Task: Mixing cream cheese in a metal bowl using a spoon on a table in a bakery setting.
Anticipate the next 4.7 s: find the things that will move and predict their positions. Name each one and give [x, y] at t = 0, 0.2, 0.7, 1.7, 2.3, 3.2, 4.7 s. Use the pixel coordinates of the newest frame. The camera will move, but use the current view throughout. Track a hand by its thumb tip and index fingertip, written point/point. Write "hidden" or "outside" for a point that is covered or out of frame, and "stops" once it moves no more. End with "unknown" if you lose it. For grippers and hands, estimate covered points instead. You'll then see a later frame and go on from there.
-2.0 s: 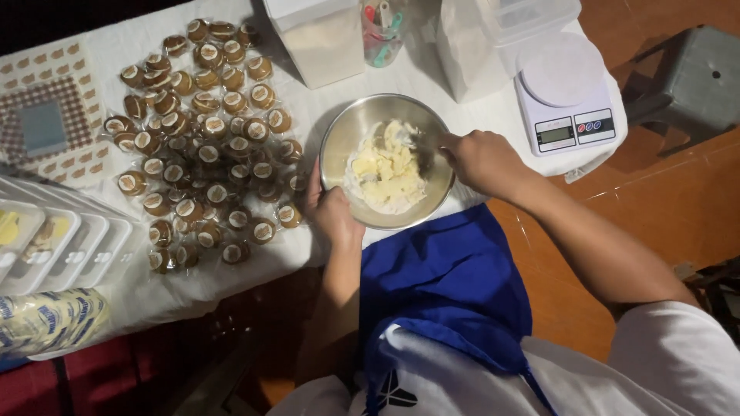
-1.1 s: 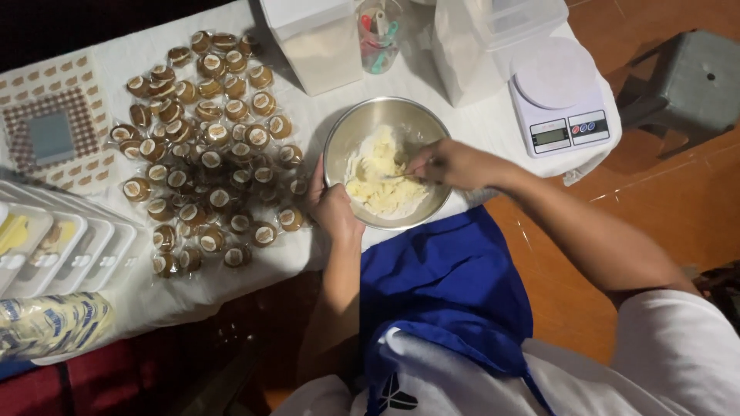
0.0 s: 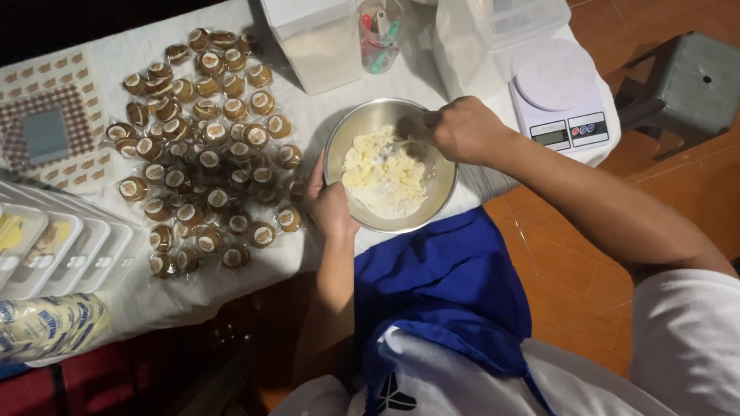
metal spoon: [407, 141] [420, 143] [414, 182] [420, 159] [394, 205] [438, 158] [392, 181]
right hand: [430, 133]/[443, 141] [450, 141]/[459, 151] [442, 178]/[433, 182] [446, 153]/[446, 155] [404, 207]/[403, 206] [469, 159]/[453, 161] [401, 193]/[393, 191]

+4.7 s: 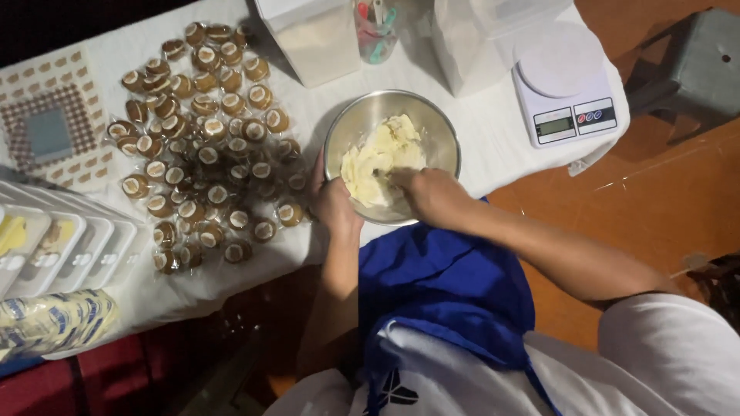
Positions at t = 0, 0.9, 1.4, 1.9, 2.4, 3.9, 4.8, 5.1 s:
metal spoon: [391, 174] [426, 153] [411, 175] [402, 164] [391, 149] [418, 126] [405, 171] [392, 189]
left hand: [348, 187]/[322, 145] [344, 190]/[319, 145] [331, 179]/[316, 131] [332, 182]/[317, 132] [325, 173]/[317, 133] [327, 180]/[310, 130] [345, 184]/[323, 136] [340, 181]/[320, 139]
right hand: [399, 187]/[392, 185] [453, 155]/[464, 163] [433, 164]/[427, 174] [414, 157]/[421, 157] [410, 135]/[393, 143] [438, 133]/[457, 138] [412, 173]/[419, 178] [408, 203]/[420, 210]

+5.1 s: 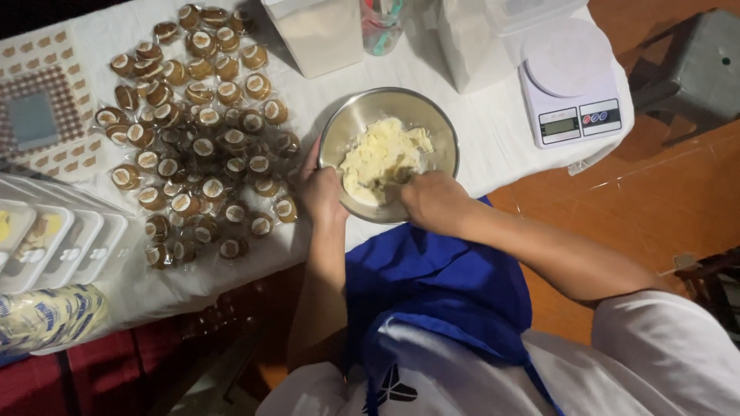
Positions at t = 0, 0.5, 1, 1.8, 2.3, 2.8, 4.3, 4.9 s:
metal spoon: [393, 187] [405, 165] [398, 139] [416, 170] [390, 141] [425, 162] [399, 132] [395, 181]
right hand: [409, 202]/[421, 209] [430, 163]/[414, 167] [428, 149]/[418, 147] [435, 160]/[426, 170] [421, 143]/[406, 141] [447, 163]/[445, 167] [431, 141]/[439, 145] [418, 178]/[424, 179]

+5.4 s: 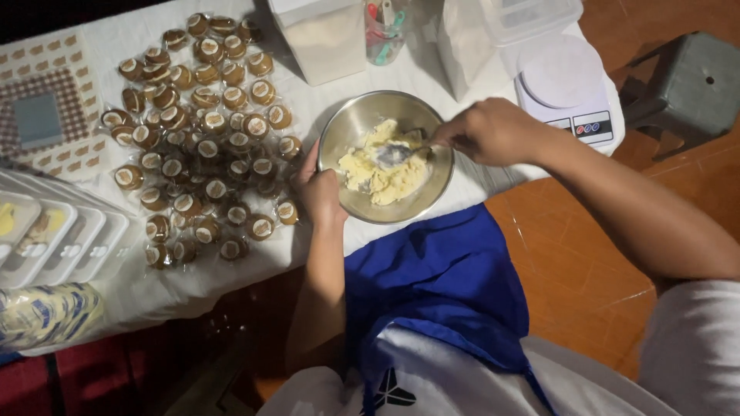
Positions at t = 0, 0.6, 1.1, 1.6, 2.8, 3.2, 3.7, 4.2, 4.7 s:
metal spoon: [414, 151] [416, 194] [428, 160] [427, 193] [427, 187] [418, 154] [404, 191] [406, 158] [416, 128]
left hand: [335, 176]/[319, 137] [340, 180]/[318, 142] [340, 179]/[323, 134] [339, 176]/[323, 133] [341, 174]/[318, 135] [345, 177]/[323, 137] [343, 175]/[329, 131] [344, 176]/[333, 126] [339, 166]/[334, 119]
right hand: [446, 147]/[433, 148] [434, 194]/[434, 205] [456, 154]/[448, 158] [460, 199]/[457, 205] [445, 192]/[438, 194] [433, 157]/[422, 153] [420, 203]/[416, 205] [429, 146]/[429, 157] [445, 132]/[424, 136]

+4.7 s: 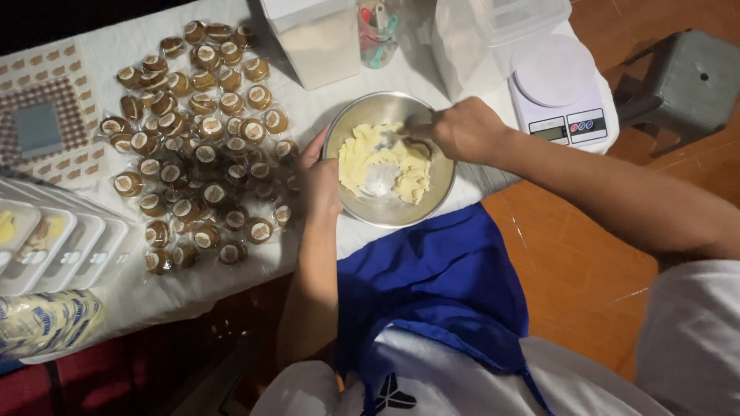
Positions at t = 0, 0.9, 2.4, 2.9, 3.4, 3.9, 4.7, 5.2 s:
metal spoon: [412, 129] [402, 159] [428, 166] [421, 146] [376, 176] [379, 154] [402, 125] [424, 120]
left hand: [336, 168]/[330, 122] [338, 180]/[325, 136] [339, 179]/[324, 138] [341, 183]/[314, 151] [344, 179]/[325, 139] [345, 176]/[329, 135] [340, 181]/[328, 139] [341, 181]/[332, 143]
right hand: [440, 133]/[419, 138] [412, 165]/[407, 160] [458, 173]/[445, 174] [434, 150]/[423, 148] [400, 176]/[386, 176] [397, 139]/[389, 142] [426, 116]/[414, 127] [449, 118]/[444, 117]

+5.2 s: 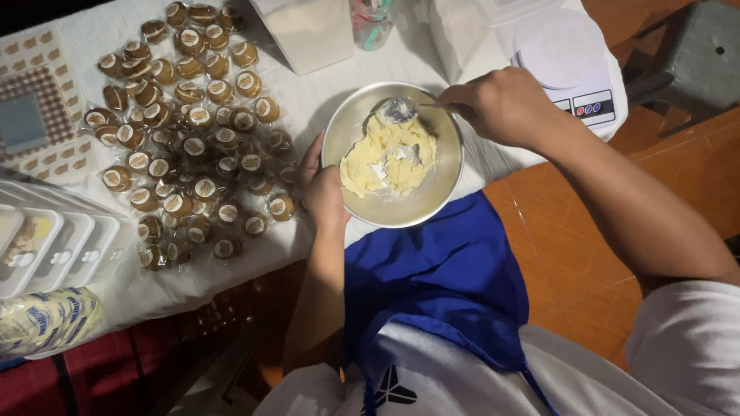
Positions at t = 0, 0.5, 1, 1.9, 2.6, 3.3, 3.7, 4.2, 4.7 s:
metal spoon: [421, 107] [426, 132] [427, 115] [424, 152] [410, 159] [414, 155] [416, 147] [431, 150] [441, 133]
left hand: [335, 173]/[325, 133] [340, 179]/[324, 135] [341, 175]/[324, 132] [342, 181]/[322, 132] stops
right hand: [447, 106]/[442, 104] [466, 132]/[452, 134] [461, 128]/[447, 124] [444, 148]/[447, 155] [435, 156]/[427, 154] [444, 155]/[439, 155] [447, 147]/[442, 148] [458, 152]/[451, 149] [472, 138]/[468, 141]

